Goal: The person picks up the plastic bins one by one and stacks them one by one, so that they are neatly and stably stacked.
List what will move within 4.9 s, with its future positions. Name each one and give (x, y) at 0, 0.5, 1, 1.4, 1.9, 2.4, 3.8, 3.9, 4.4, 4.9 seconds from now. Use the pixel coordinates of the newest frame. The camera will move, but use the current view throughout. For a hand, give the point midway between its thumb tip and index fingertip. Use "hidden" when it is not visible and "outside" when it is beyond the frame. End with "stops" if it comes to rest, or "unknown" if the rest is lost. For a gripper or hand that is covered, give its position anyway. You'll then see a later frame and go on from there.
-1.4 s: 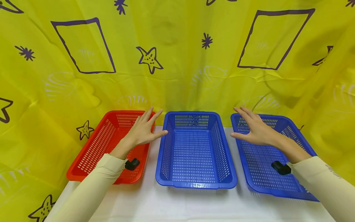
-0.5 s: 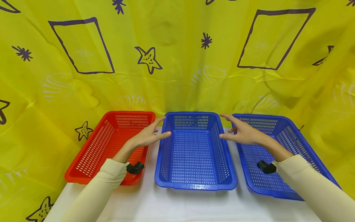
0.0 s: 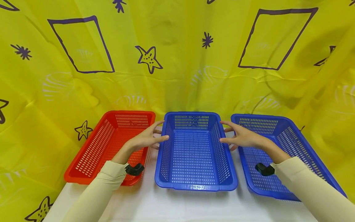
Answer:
blue perforated plastic bin: (194, 152) (194, 152) (194, 152) (194, 152) (194, 152) (194, 153) (194, 148) (194, 147) (190, 140) (185, 139)
left hand: (168, 129) (168, 136) (168, 139) (167, 139) (168, 139) (168, 139) (164, 133) (163, 132) (157, 122) (152, 121)
right hand: (223, 132) (224, 138) (224, 140) (224, 140) (224, 140) (224, 140) (229, 132) (229, 130) (229, 123) (225, 121)

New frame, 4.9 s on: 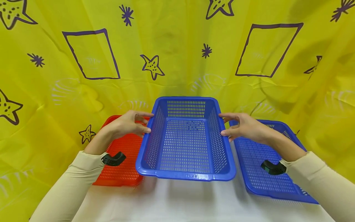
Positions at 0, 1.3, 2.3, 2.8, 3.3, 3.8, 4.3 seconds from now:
blue perforated plastic bin: (186, 141) (158, 139) (130, 137) (118, 138) (116, 140) (118, 141) (119, 143)
left hand: (155, 124) (127, 123) (98, 122) (87, 123) (85, 124) (88, 125) (90, 128)
right hand: (223, 124) (195, 122) (163, 120) (150, 121) (148, 123) (149, 126) (149, 129)

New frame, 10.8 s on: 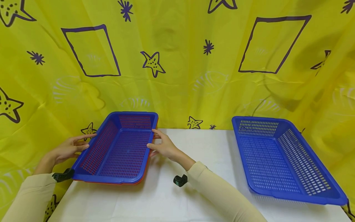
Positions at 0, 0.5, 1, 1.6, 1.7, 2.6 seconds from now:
blue perforated plastic bin: (123, 149) (123, 149) (123, 149) (127, 150) (128, 151) (146, 152)
red perforated plastic bin: (123, 151) (123, 151) (123, 151) (127, 152) (128, 152) (146, 154)
left hand: (96, 140) (96, 140) (97, 140) (101, 142) (102, 142) (119, 145)
right hand: (151, 137) (151, 138) (152, 138) (156, 138) (157, 139) (177, 140)

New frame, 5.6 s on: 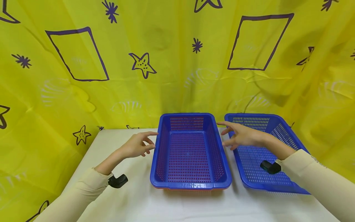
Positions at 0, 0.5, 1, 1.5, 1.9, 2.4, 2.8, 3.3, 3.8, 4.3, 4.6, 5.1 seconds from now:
left hand: (159, 141) (161, 121) (181, 113) (206, 115) (225, 118) (242, 122) (244, 124) (247, 128) (244, 136) (240, 143) stops
right hand: (223, 133) (230, 113) (242, 105) (262, 106) (280, 107) (291, 111) (295, 115) (297, 126) (295, 135) stops

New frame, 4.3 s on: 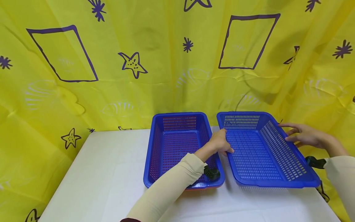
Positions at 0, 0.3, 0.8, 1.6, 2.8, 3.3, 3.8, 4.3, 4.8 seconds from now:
blue perforated plastic bin: (257, 149) (257, 149) (257, 149) (259, 148) (262, 140) (264, 137) (262, 137) (252, 136) (238, 135)
left hand: (233, 141) (233, 141) (233, 141) (232, 140) (230, 128) (232, 123) (229, 123) (220, 122) (205, 123)
right hand: (283, 133) (283, 133) (284, 134) (287, 132) (295, 119) (299, 116) (297, 115) (286, 114) (273, 112)

